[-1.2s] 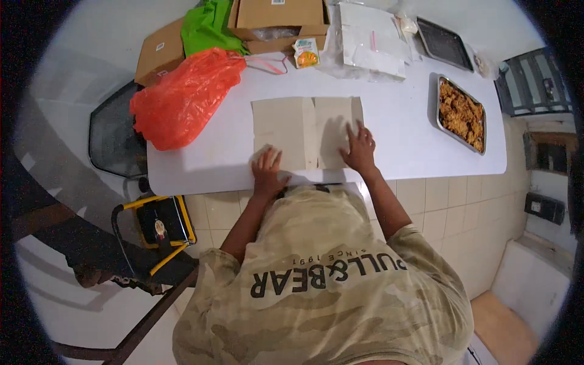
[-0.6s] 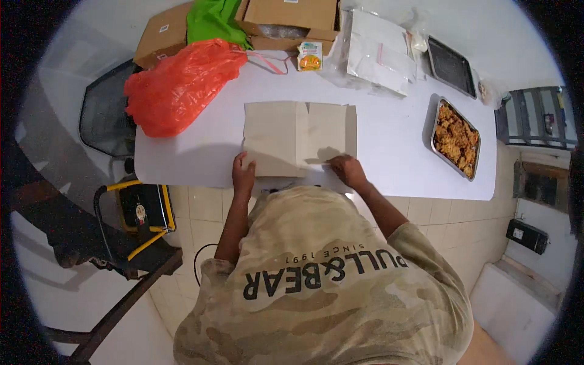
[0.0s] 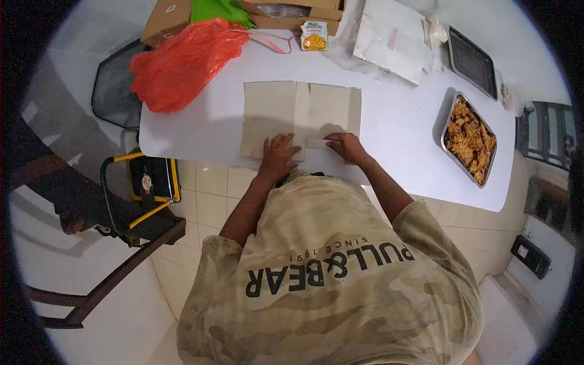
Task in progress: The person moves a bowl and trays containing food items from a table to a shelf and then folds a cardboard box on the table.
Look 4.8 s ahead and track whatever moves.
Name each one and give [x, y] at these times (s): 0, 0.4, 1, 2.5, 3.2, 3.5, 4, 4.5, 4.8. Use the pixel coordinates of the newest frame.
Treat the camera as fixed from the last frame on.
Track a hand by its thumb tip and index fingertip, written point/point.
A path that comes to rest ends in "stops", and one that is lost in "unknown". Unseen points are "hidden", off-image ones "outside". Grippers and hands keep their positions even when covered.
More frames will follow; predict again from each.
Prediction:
foldable beige cardboard food box: [302, 120] [304, 112] [286, 132] [297, 168] [300, 184] [308, 187] [308, 168] stops
left hand: [295, 161]/[295, 146] [288, 139]/[284, 135] [290, 165]/[281, 159] [302, 202]/[300, 199] [301, 208]/[305, 210] [309, 211]/[301, 214] [307, 193]/[296, 193] [300, 197]/[291, 194] [295, 195]/[290, 196]
right hand: [329, 145]/[329, 140] [316, 160]/[312, 155] [284, 152]/[288, 145] [306, 196]/[306, 194] [307, 210]/[309, 205] [311, 216]/[310, 211] [307, 191]/[305, 189] [301, 189]/[300, 191] [299, 188]/[299, 190]

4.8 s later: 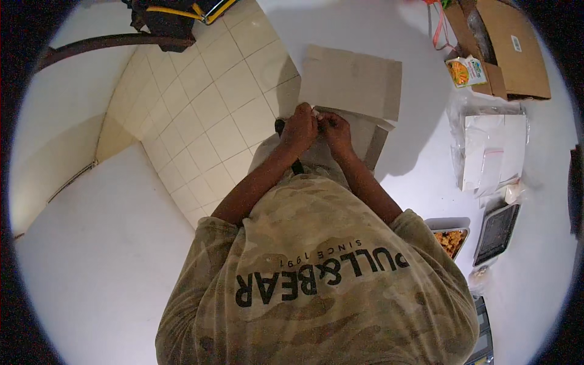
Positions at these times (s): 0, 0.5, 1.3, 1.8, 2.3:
left hand: [313, 118]/[308, 114] [312, 110]/[308, 107] [385, 129]/[371, 137] [372, 120]/[365, 126] [368, 139]/[358, 140]
right hand: [322, 117]/[319, 119] [357, 141]/[360, 136] [380, 142]/[386, 132] [381, 141]/[385, 134] [380, 132]/[374, 131]

